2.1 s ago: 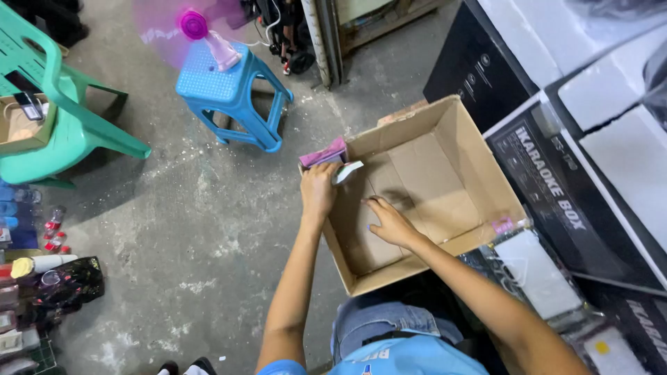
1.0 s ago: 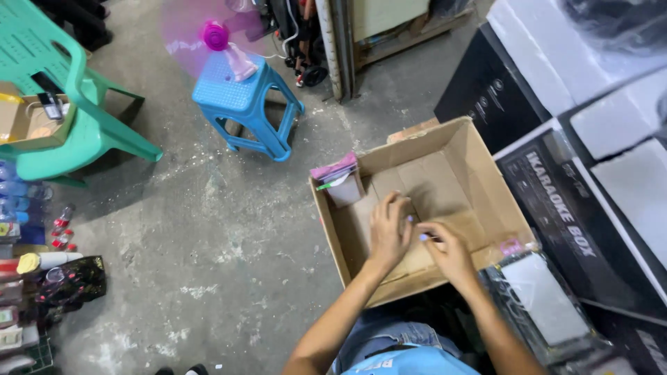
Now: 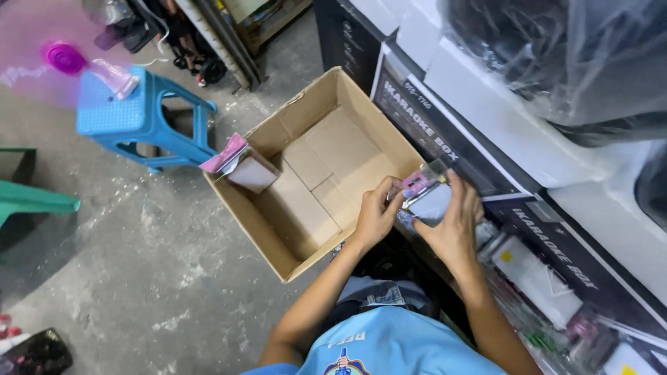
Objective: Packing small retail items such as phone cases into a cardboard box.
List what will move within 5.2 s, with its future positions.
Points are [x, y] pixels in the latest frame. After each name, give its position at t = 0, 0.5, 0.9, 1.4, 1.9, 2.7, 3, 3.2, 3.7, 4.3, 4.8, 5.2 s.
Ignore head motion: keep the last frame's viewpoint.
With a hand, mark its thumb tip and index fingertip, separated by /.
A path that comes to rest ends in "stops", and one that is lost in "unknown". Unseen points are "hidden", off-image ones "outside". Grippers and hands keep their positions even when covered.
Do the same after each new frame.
bagged black phone case with yellow corners: [432, 200] [287, 200] [235, 206] [234, 196] [227, 186] [249, 181] [249, 181] [249, 181] [249, 181] [249, 181] hidden hidden
bagged phone case with teal header: hidden [416, 228] [416, 228] [416, 228] [416, 228] [445, 217] [443, 220] [410, 228] [275, 212] [258, 193] stops
left hand: [403, 193]/[402, 187] [263, 217]/[258, 204] [206, 223]/[200, 210] [201, 209]/[197, 198] [191, 197]/[180, 184] [405, 207]/[404, 188] [406, 207]/[405, 203] [387, 206]/[384, 202] [239, 223]/[235, 210] [218, 201]/[219, 195] [222, 203]/[216, 179] [235, 197]/[220, 173]
right hand: [416, 219]/[451, 169] [286, 212]/[290, 158] [234, 198]/[221, 192] [229, 185]/[219, 180] [249, 202]/[238, 185] [447, 232]/[465, 203] [445, 228]/[468, 194] [434, 223]/[439, 198] [275, 202]/[271, 193] [250, 185]/[251, 181] [261, 199]/[258, 173] [340, 204]/[340, 195]

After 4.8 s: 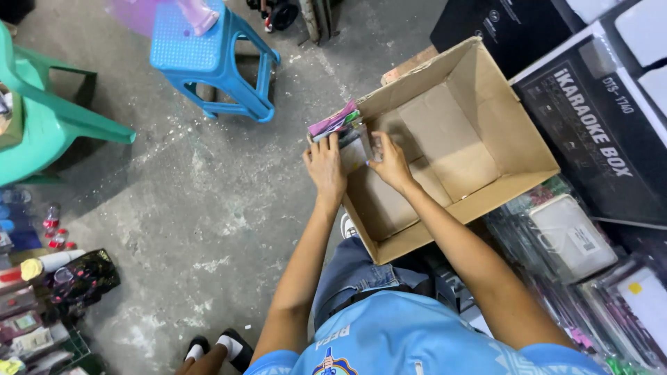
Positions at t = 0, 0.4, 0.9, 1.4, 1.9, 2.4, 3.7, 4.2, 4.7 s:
bagged white phone case with barcode label: [570, 236] [570, 236] [573, 218] [571, 216] [500, 195] [368, 161] [353, 145] [356, 150] [356, 150]
bagged clear phone case with yellow triangular sticker: hidden hidden hidden hidden [564, 236] [564, 236] [564, 236] [562, 219] [545, 207]
left hand: [333, 158]/[334, 132] [354, 156]/[349, 127] [530, 217]/[544, 193] [557, 209]/[562, 187] [489, 198]/[496, 183] [352, 171]/[355, 163] [407, 153]/[401, 130] [554, 236]/[564, 212] [546, 209]/[543, 195]
right hand: [368, 162]/[373, 133] [475, 186]/[479, 176] [555, 242]/[602, 207] [569, 235]/[624, 206] [527, 198]/[539, 179] [382, 161]/[381, 152] [541, 221]/[552, 208] [561, 244]/[614, 214] [550, 237]/[628, 206]

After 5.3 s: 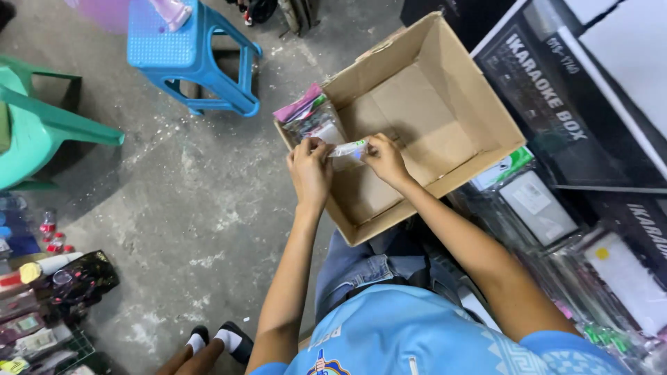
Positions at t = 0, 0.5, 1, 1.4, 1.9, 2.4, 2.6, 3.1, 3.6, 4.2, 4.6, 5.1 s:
bagged clear phone case with yellow triangular sticker: [348, 152] [337, 151] [333, 142] [333, 142] [333, 142] [333, 142] [333, 142] hidden hidden hidden hidden hidden
bagged phone case with pink header and yellow sticker: [629, 289] [629, 289] [629, 289] [629, 289] [614, 283] [453, 186] [408, 171] [340, 155] [334, 158] [338, 148] [336, 146] [330, 145]
left hand: [327, 159]/[331, 149] [317, 148]/[316, 136] [390, 170]/[385, 138] [490, 217]/[504, 189] [533, 235]/[539, 221] [464, 178]/[466, 160] [414, 166]/[411, 154] [319, 151]/[311, 135] [314, 148]/[308, 127] [320, 138]/[308, 112] [321, 135]/[310, 105] [467, 181]/[481, 148]
right hand: [360, 156]/[361, 141] [343, 159]/[350, 139] [421, 176]/[426, 159] [575, 261]/[633, 242] [598, 287]/[607, 271] [531, 219]/[540, 194] [470, 190]/[457, 178] [369, 164]/[365, 161] [343, 169]/[340, 169] [340, 163]/[342, 159] [355, 166]/[353, 162] [504, 212]/[505, 204]

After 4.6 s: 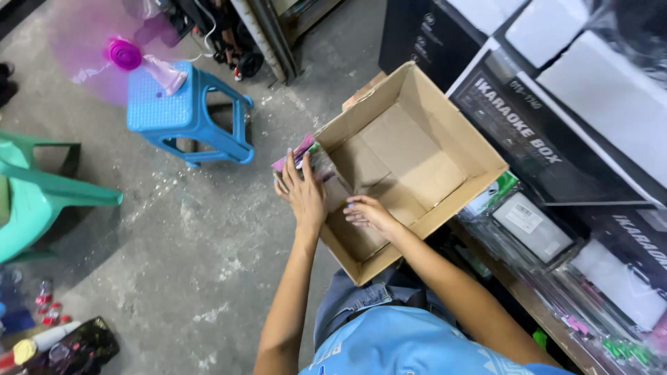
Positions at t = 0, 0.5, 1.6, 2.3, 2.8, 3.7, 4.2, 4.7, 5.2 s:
bagged dark-rimmed phone case with pink header: [621, 285] [621, 285] [566, 284] [364, 183] [343, 189] [335, 190] [329, 186] stops
bagged black phone case with pink side trim: hidden hidden [614, 274] [614, 274] [614, 274] [614, 274] [614, 274] [600, 275] [560, 282]
left hand: [317, 181]/[304, 155] [462, 211]/[470, 179] [525, 213]/[533, 214] [353, 186]/[346, 171] [336, 193]/[331, 187] [317, 192]/[312, 175] [451, 208]/[451, 175] [542, 262]/[542, 245] [530, 243]/[538, 237]
right hand: [353, 205]/[350, 201] [503, 236]/[502, 228] [616, 310]/[613, 301] [415, 204]/[412, 190] [360, 185]/[357, 194] [371, 193]/[361, 191] [545, 240]/[552, 229] [586, 291]/[600, 278] [590, 302]/[586, 294]

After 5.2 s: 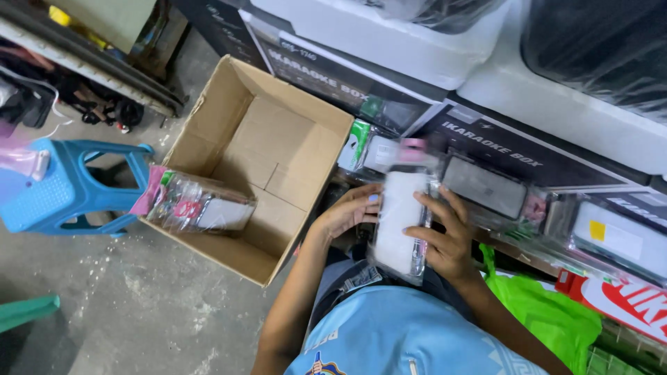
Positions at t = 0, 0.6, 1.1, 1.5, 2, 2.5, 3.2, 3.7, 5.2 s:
bagged black phone case with pink side trim: [402, 222] [249, 209] [217, 222] [225, 223] [217, 223] [201, 222] [216, 220] [216, 220] hidden
bagged black-rimmed clear phone case: [484, 186] [484, 186] [484, 186] [484, 186] [484, 186] [484, 186] [468, 194] [403, 217] [236, 222]
left hand: [374, 197]/[386, 186] [228, 215]/[222, 197] [187, 240]/[178, 227] [188, 234]/[183, 227] [187, 237]/[178, 226] [195, 227]/[165, 215] [308, 208]/[299, 181] [331, 195]/[346, 198] [195, 235]/[194, 226]
right hand: [418, 232]/[408, 228] [302, 205]/[291, 210] [252, 204]/[253, 210] [245, 201]/[254, 211] [233, 200]/[230, 214] [249, 206]/[238, 207] [431, 206]/[443, 181] [410, 229]/[411, 220] [247, 198]/[251, 214]

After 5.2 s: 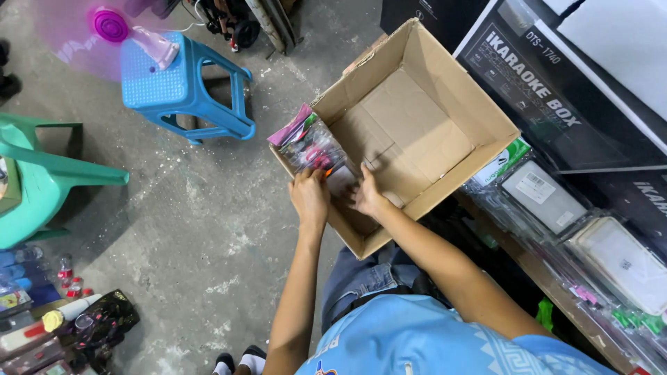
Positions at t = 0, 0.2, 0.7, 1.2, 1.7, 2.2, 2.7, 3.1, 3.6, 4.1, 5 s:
bagged cream phone case with pink header: [625, 265] [625, 265] [625, 265] [623, 260] [629, 265] [461, 217] [365, 172] [343, 179] [341, 176] [353, 182] [359, 181]
bagged phone case with green header and barcode: [543, 197] [543, 197] [543, 197] [543, 197] [543, 197] [543, 197] [543, 197] [543, 197] [543, 197] [543, 197] [531, 180]
left hand: [321, 181]/[324, 172] [320, 180]/[316, 161] [362, 173]/[350, 148] [444, 192]/[447, 165] [472, 206]/[480, 185] [434, 186]/[437, 179] [348, 173]/[347, 166] [322, 179]/[315, 163] [324, 182]/[323, 169] [330, 180]/[321, 160] [385, 186]/[379, 168]
right hand: [363, 162]/[352, 177] [364, 160]/[351, 173] [397, 178]/[386, 170] [561, 244]/[618, 231] [616, 281]/[624, 270] [492, 261]/[487, 247] [402, 174]/[382, 181] [369, 173]/[356, 183] [362, 161]/[346, 176] [441, 162]/[439, 154] [506, 198]/[555, 160]

